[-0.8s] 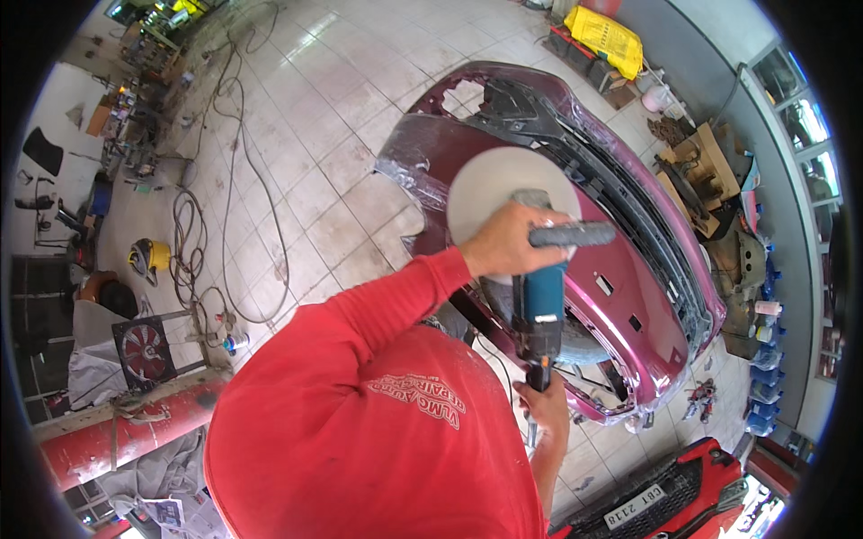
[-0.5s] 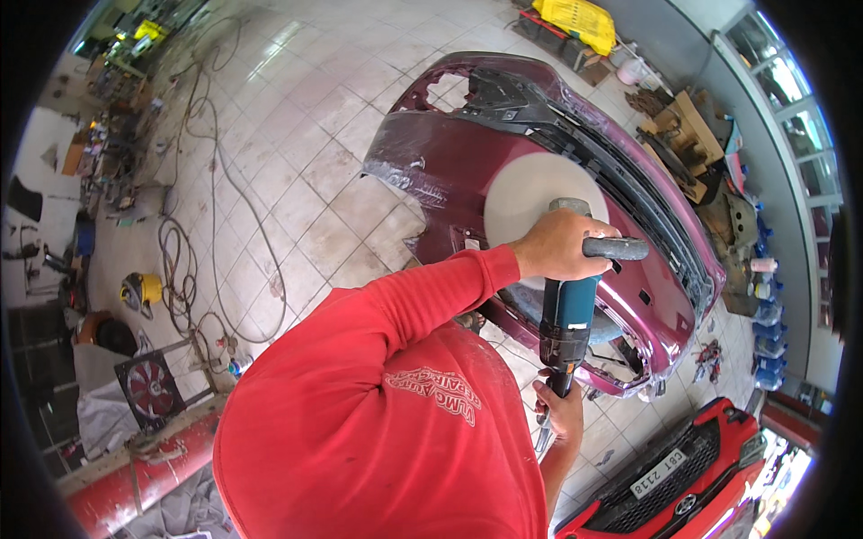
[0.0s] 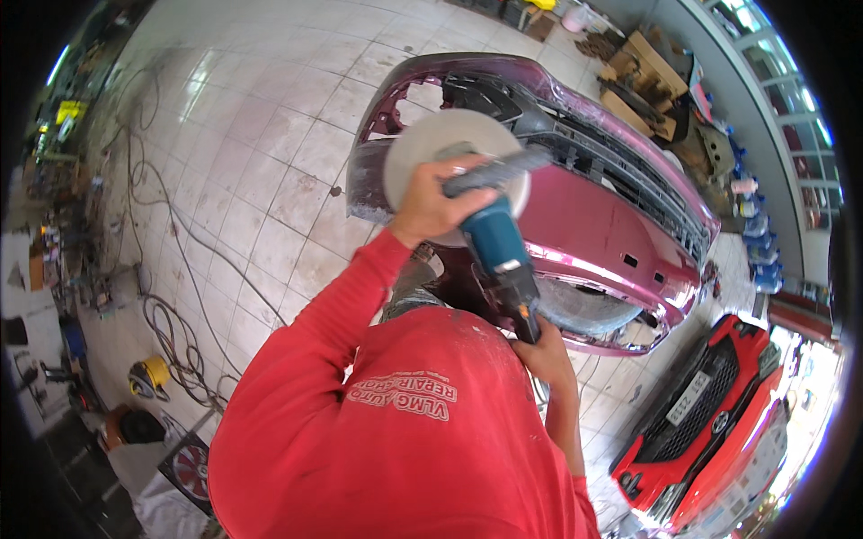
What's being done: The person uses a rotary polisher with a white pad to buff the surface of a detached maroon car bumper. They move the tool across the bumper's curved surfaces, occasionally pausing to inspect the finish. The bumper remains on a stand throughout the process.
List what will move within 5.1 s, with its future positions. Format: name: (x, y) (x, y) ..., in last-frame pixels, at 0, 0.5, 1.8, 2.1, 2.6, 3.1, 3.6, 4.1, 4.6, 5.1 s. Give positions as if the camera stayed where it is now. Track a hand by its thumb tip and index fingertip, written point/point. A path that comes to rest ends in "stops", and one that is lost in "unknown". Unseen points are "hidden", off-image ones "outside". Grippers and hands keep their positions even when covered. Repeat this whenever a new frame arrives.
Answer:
teal rotary polisher with white pad: (483, 216) (406, 217) (506, 260) (598, 279) (569, 271) (556, 271) (629, 298) (547, 272) (585, 331) (621, 425)
left hand: (488, 195)/(486, 163) (384, 188)/(376, 162) (514, 235)/(514, 204) (631, 262)/(633, 238) (600, 246)/(599, 221) (582, 246)/(579, 218) (656, 278)/(657, 255) (566, 250)/(566, 217) (614, 330)/(631, 303) (608, 465)/(628, 458)
right hand: (510, 339)/(518, 319) (471, 316)/(483, 291) (507, 370)/(514, 355) (536, 373)/(538, 363) (514, 366)/(515, 358) (518, 371)/(519, 356) (565, 377)/(562, 379) (513, 359)/(517, 347) (514, 380)/(520, 371) (573, 447)/(558, 430)

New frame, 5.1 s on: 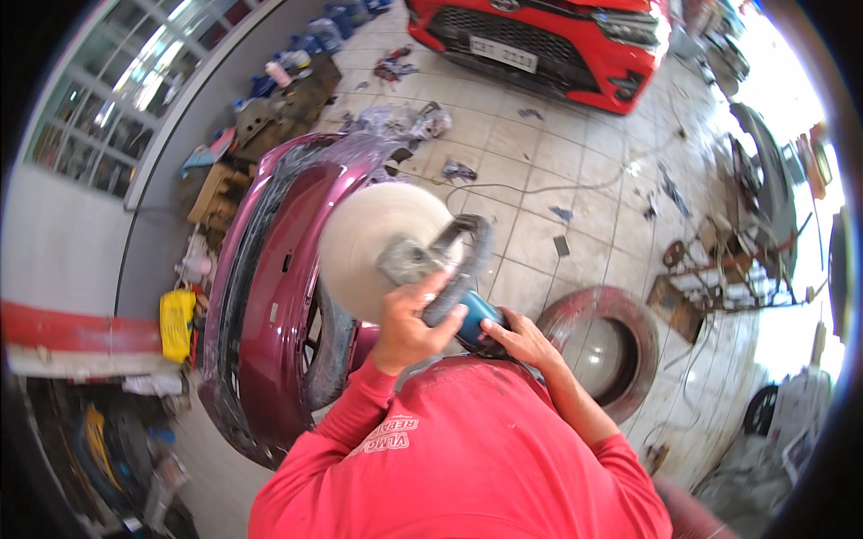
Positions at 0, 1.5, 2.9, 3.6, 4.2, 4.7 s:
teal rotary polisher with white pad: (429, 276) (510, 112) (580, 92) (614, 44) (611, 70) (603, 85)
left hand: (459, 309)/(450, 271) (534, 132)/(543, 109) (555, 23)/(571, 6) (631, 6)/outside (613, 9)/(620, 11) (602, 1)/(615, 21)
right hand: (483, 322)/(489, 319) (522, 149)/(531, 152) (605, 108)/(572, 94) (624, 88)/(579, 60) (634, 90)/(597, 68) (631, 93)/(579, 76)

